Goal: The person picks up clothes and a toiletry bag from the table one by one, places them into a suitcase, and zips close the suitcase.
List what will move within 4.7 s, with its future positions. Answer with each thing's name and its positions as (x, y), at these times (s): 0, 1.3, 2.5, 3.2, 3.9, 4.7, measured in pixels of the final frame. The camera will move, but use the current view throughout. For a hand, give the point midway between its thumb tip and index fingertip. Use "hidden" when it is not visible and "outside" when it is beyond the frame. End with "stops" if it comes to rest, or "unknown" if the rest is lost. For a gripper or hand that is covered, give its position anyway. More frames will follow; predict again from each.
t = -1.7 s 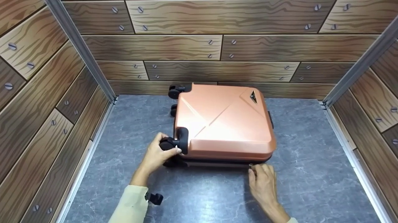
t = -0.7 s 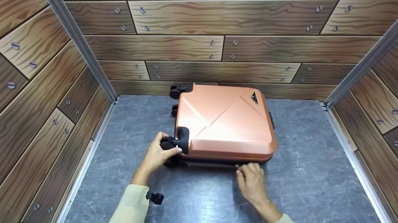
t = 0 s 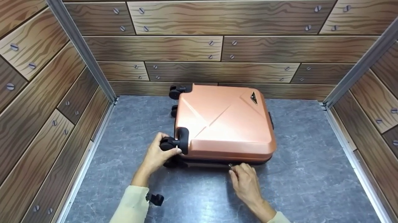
left hand: (182, 147) (182, 147) (182, 147) (181, 146) (179, 139) (184, 148)
right hand: (236, 171) (215, 171) (200, 170) (208, 168) (256, 149) (269, 137)

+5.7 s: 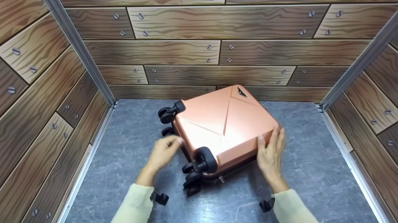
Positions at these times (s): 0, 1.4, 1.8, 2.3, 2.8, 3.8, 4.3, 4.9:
rose-gold hard-shell suitcase: (224, 132) (225, 132) (225, 132) (225, 132) (224, 130) (218, 123) stops
left hand: (190, 143) (191, 135) (193, 139) (181, 125) (185, 129) (186, 138) (185, 151) (187, 149)
right hand: (273, 133) (267, 134) (268, 129) (265, 141) (265, 139) (263, 127) (263, 146) (264, 151)

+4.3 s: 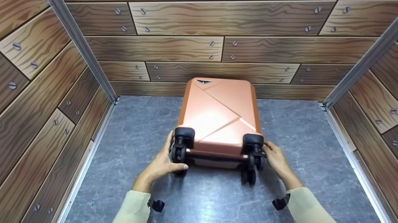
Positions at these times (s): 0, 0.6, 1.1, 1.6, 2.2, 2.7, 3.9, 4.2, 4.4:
left hand: (187, 149) (189, 146) (188, 145) (186, 144) (185, 143) (184, 143) (195, 146) (194, 140) (196, 140)
right hand: (265, 144) (266, 150) (265, 151) (263, 163) (262, 163) (257, 166) (263, 162) stops

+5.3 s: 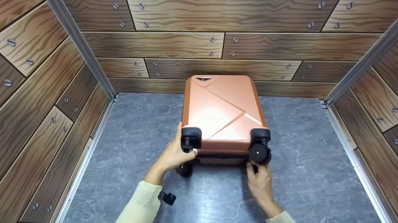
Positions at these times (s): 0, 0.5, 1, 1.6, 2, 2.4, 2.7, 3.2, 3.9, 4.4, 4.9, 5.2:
right hand: (254, 165) (249, 165) (252, 165) (249, 165) (247, 165) (243, 166) (243, 166) (238, 166) (234, 165) (227, 165) (220, 165) (216, 164)

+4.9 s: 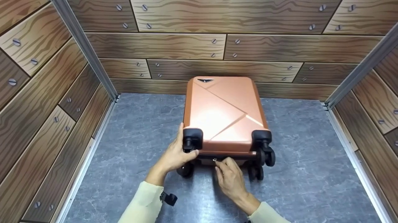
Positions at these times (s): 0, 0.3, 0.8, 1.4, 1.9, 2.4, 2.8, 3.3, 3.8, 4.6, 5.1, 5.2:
left hand: (196, 139) (196, 138) (196, 138) (196, 139) (196, 139) (196, 136) (196, 135) (199, 139) (203, 140) (201, 146) (199, 142) (201, 143)
right hand: (221, 165) (217, 165) (210, 166) (213, 165) (233, 163) (264, 153) (273, 142) (277, 135) (278, 129) (277, 124) (285, 133) (284, 135)

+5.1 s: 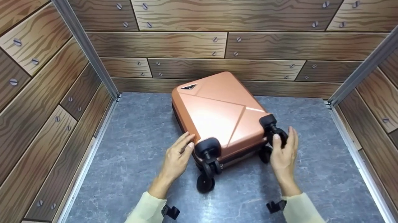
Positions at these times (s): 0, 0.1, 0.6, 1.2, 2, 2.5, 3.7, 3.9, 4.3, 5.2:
rose-gold hard-shell suitcase: (221, 118) (222, 118) (221, 119) (216, 120) (216, 120) (218, 120) (215, 122) stops
left hand: (200, 141) (202, 142) (208, 148) (215, 154) (180, 110) (175, 104) (172, 120) (175, 127) (177, 132) (178, 130)
right hand: (287, 132) (286, 134) (285, 131) (283, 122) (277, 134) (263, 141) (265, 127) (268, 123) (267, 129) (263, 139)

